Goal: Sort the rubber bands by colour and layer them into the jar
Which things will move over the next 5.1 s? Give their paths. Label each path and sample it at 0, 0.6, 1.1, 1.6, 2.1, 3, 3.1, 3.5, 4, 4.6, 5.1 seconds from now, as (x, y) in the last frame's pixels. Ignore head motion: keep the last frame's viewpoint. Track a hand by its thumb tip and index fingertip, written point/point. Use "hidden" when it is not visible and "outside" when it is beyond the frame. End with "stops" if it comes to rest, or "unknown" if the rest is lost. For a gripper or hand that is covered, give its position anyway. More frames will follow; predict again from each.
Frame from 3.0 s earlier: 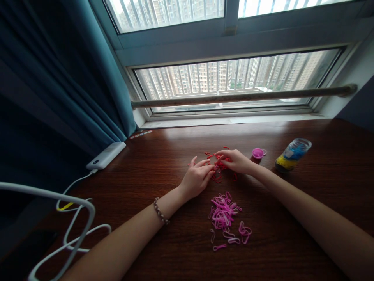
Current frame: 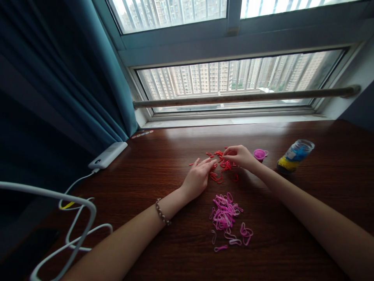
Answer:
left hand: (208, 172)/(218, 162) (208, 169)/(212, 163) (213, 173)/(218, 159) (216, 175)/(219, 164) (216, 175)/(219, 164) (207, 166)/(210, 164) stops
right hand: (222, 159)/(223, 159) (226, 154)/(224, 155) (222, 165)/(220, 161) (224, 159)/(223, 155) (224, 159)/(223, 157) (228, 150)/(228, 146) (227, 154)/(226, 147) (222, 163)/(220, 157) (219, 161)/(219, 160) (221, 161)/(224, 159) (221, 159)/(223, 157)

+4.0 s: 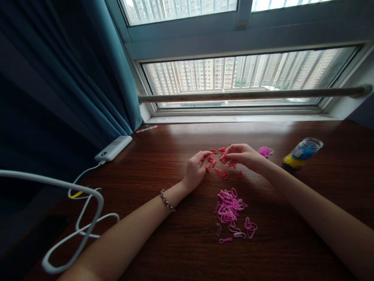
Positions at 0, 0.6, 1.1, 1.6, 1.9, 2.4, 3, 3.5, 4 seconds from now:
left hand: (210, 158)/(213, 155) (210, 159)/(213, 157) (211, 158)/(213, 157) (214, 161)/(214, 164) (226, 189)/(229, 189) (212, 177)/(200, 154) (221, 165)/(223, 153) (218, 146)/(219, 146) (205, 162)/(199, 153)
right hand: (225, 156)/(225, 156) (226, 156)/(229, 154) (227, 154)/(228, 153) (225, 191)/(226, 189) (241, 171)/(241, 165) (228, 150)/(227, 145) (226, 171)/(223, 160) (237, 150)/(232, 147) (230, 151)/(226, 146)

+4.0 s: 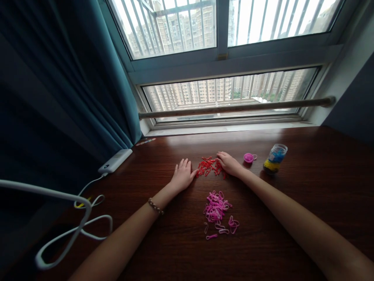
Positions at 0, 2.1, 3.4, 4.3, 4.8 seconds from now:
left hand: (197, 170)/(192, 162) (208, 254)/(214, 199) (213, 207)/(216, 202) (207, 192)/(210, 190) (211, 198)/(214, 197)
right hand: (219, 159)/(215, 155) outside (226, 207)/(220, 202) (222, 213)/(216, 203) (227, 208)/(225, 213)

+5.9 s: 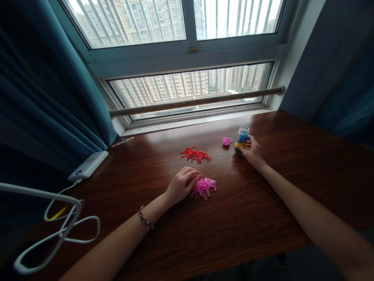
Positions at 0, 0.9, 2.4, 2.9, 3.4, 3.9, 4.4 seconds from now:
clear plastic jar: (242, 140) (205, 169) (221, 156) (225, 170) (226, 172) (224, 177) (224, 177)
bunch of pink rubber bands: (204, 187) (204, 187) (204, 187) (205, 184) (206, 179) stops
left hand: (197, 179)/(201, 175) (202, 177)/(196, 166) (204, 182)/(200, 163) (207, 194)/(206, 183) (204, 176)/(205, 174) (207, 177)/(208, 172) (208, 174)/(207, 174)
right hand: (237, 145)/(243, 136) (214, 177)/(215, 156) (218, 165)/(219, 155) (227, 176)/(220, 162) (230, 178)/(221, 163) (230, 182)/(218, 169) (229, 182)/(217, 168)

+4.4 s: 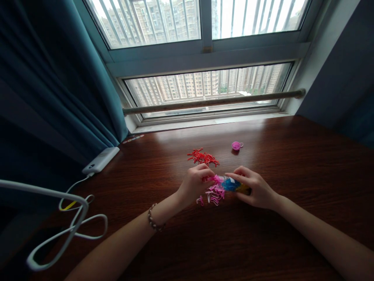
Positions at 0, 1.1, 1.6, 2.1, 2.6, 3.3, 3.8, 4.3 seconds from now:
clear plastic jar: (233, 185) (231, 185) (233, 183) (228, 195) (231, 181) (186, 166) (190, 173) (197, 176)
bunch of pink rubber bands: (216, 187) (216, 187) (215, 193) (215, 193) (215, 193) (211, 192) (217, 175) (211, 169)
left hand: (216, 181)/(215, 180) (218, 179)/(214, 177) (218, 185)/(218, 175) (224, 195)/(224, 176) (221, 184)/(223, 170) (187, 177)/(183, 165) (188, 181)/(188, 168) (194, 184)/(194, 171)
right hand: (238, 191)/(226, 175) (237, 192)/(226, 176) (237, 190)/(227, 173) (232, 204)/(221, 186) (232, 191)/(226, 174) (211, 199)/(209, 192) (212, 176)/(212, 178) (212, 170)/(213, 165)

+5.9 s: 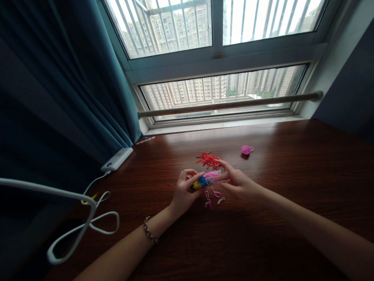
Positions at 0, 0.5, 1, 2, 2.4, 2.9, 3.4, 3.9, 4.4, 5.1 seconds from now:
clear plastic jar: (205, 180) (198, 170) (200, 172) (201, 172) (202, 173) (208, 179) (204, 176) (208, 181) (205, 177) (250, 150)
bunch of pink rubber bands: (213, 176) (203, 164) (207, 166) (208, 168) (210, 168) (217, 177) (211, 172) (212, 179) (209, 173) (252, 147)
left hand: (203, 188)/(204, 173) (198, 179)/(196, 167) (199, 180)/(197, 168) (201, 181)/(198, 168) (201, 182)/(199, 168) (203, 186)/(204, 172) (202, 185)/(201, 170) (204, 190)/(204, 174) (202, 189)/(203, 173) (207, 193)/(209, 178)
right hand: (222, 184)/(214, 161) (227, 170)/(221, 166) (207, 209)/(203, 199) (220, 199)/(220, 200) (225, 198)/(226, 201) (222, 175)/(224, 177) (226, 179)/(219, 157) (221, 185)/(215, 159) (219, 181)/(221, 160) (248, 151)/(254, 147)

